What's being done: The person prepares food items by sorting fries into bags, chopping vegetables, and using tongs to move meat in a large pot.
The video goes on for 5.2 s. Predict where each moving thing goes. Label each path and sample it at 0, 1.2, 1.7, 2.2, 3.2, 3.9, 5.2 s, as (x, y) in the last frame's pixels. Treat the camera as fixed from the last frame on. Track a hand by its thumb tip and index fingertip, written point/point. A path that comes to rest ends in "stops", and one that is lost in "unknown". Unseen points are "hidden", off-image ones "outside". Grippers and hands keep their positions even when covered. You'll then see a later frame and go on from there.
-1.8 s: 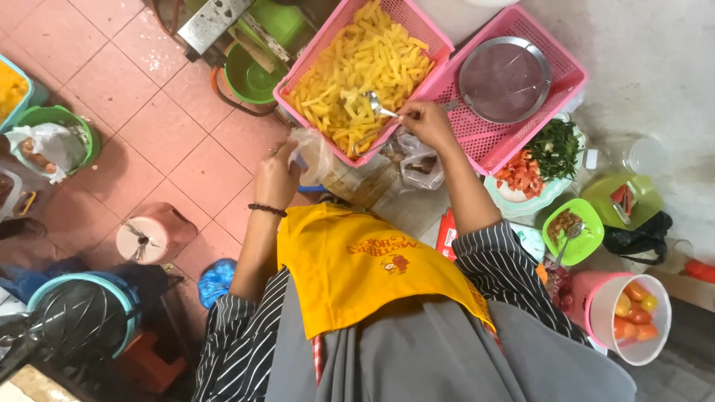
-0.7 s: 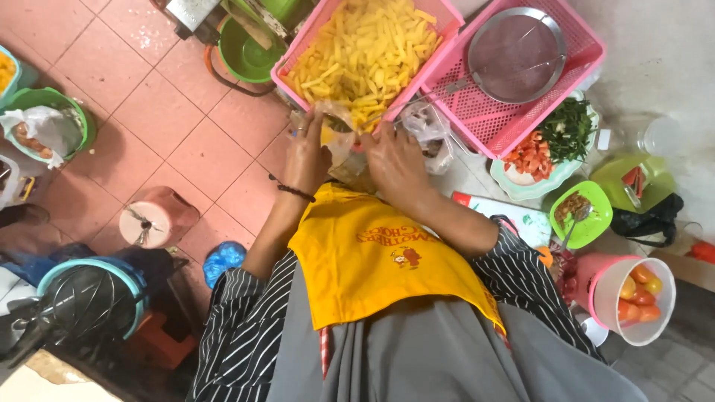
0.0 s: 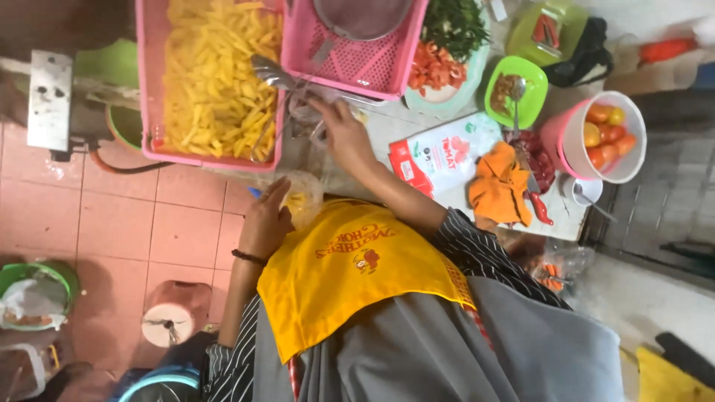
small clear plastic bag: (299, 197) (402, 131) (400, 127) (397, 128) (362, 177) (204, 265) outside
metal serving spoon: (281, 78) (448, 96) (450, 96) (454, 105) (450, 96) (442, 110) (442, 110)
left hand: (283, 208)/(287, 181) (391, 142)/(397, 118) (390, 139)/(392, 113) (384, 147)/(389, 114) (347, 198)/(353, 170) (194, 294)/(182, 266) outside
right hand: (335, 130)/(314, 99) (469, 120)/(468, 110) (469, 124)/(470, 113) (487, 139)/(487, 126) (439, 137)/(442, 123) (223, 129)/(210, 122) outside

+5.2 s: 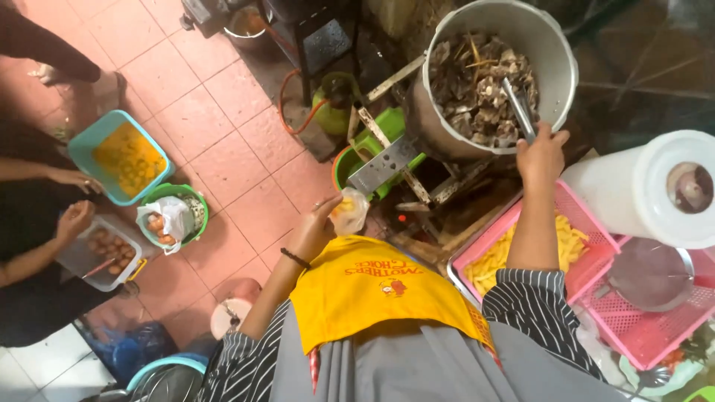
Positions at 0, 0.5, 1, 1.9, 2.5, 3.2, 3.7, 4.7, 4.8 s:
small clear plastic bag: (349, 210) (369, 160) (342, 194) (241, 360) (301, 243) (377, 128) (393, 104) (392, 93) (392, 92)
metal tongs: (518, 109) (541, 108) hidden hidden hidden (509, 123) (464, 109) (473, 110) (475, 113)
left hand: (330, 224)/(340, 197) (347, 172)/(364, 144) (323, 209)/(334, 182) (240, 377)/(232, 356) (287, 257)/(289, 231) (357, 137)/(371, 113) (373, 111)/(387, 88) (374, 101)/(386, 74) (374, 101)/(385, 73)
right hand: (523, 140)/(543, 122) (548, 131)/(561, 121) (505, 132)/(504, 130) (510, 124)/(509, 103) (495, 142)/(495, 129) (522, 150)/(531, 136) (477, 129)/(483, 124) (486, 130)/(494, 126) (488, 134)/(495, 129)

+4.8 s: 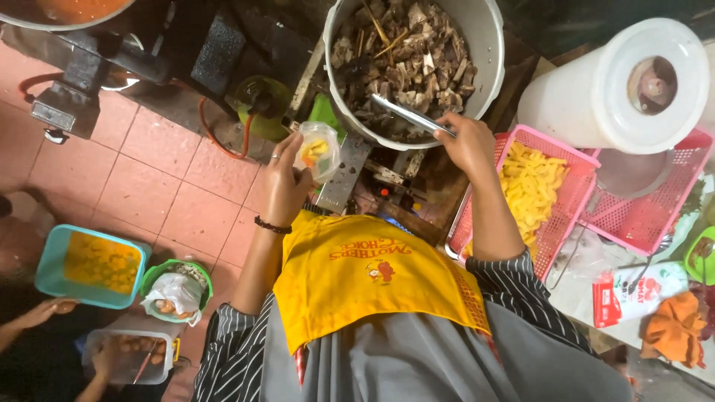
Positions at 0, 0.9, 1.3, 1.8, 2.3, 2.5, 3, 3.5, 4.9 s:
small clear plastic bag: (318, 152) (343, 156) (349, 160) (330, 164) (336, 162) (334, 161) (330, 163) (324, 168) (322, 173)
metal tongs: (413, 115) (384, 167) (429, 139) (463, 86) (462, 84) (480, 83) (492, 79) (481, 80) (478, 112)
brown meat chunk: hidden (344, 159) (344, 159) (325, 165) (331, 164) (331, 162) (327, 165) (319, 169) (317, 173)
left hand: (305, 170)/(301, 137) (332, 168)/(336, 134) (329, 177)/(334, 143) (313, 181)/(314, 147) (320, 179)/(322, 145) (317, 180)/(319, 148) (314, 182)/(315, 150) (307, 184)/(309, 153) (308, 189)/(308, 158)
right hand: (436, 134)/(441, 122) (424, 184)/(421, 169) (462, 165)/(464, 146) (486, 108)/(494, 99) (485, 105)/(490, 97) (505, 111)/(510, 104) (508, 104)/(519, 92) (508, 108)/(508, 102) (501, 127)/(510, 120)

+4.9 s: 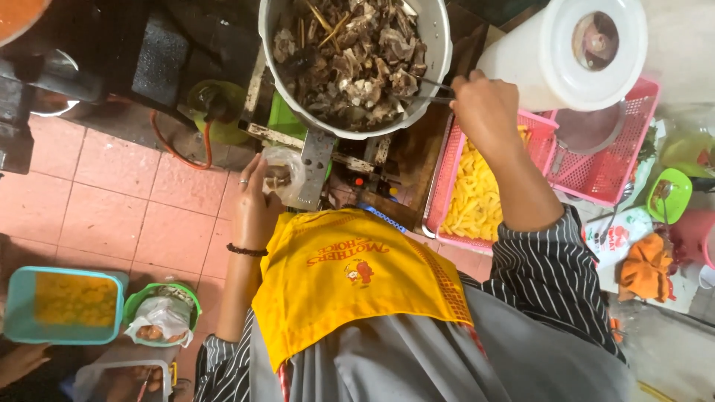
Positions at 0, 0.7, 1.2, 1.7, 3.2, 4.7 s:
metal tongs: (430, 90) (430, 72) (429, 82) (456, 62) (381, 91) (433, 41)
right hand: (455, 102)/(462, 95) (460, 90)/(465, 71) (462, 94)/(463, 82) (480, 88)/(485, 73) (409, 106)/(406, 88) (461, 59)/(464, 45)

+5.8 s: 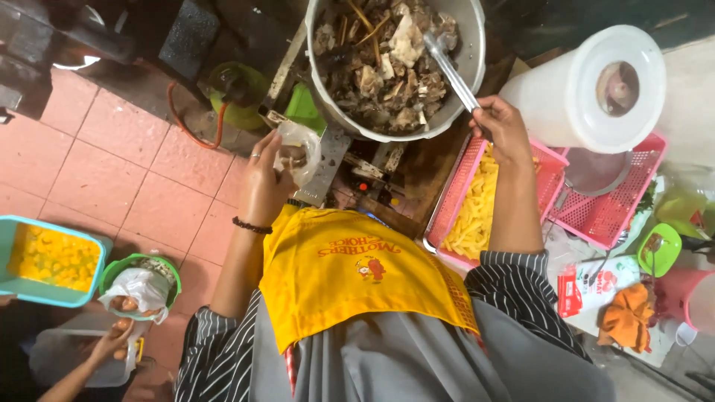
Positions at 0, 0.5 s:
metal tongs: (452, 76) (357, 157)
pale meat chunk: (407, 41) (300, 136)
left hand: (283, 170)/(280, 138) (287, 165)/(280, 123)
right hand: (474, 111)/(474, 106) (399, 178)/(397, 169)

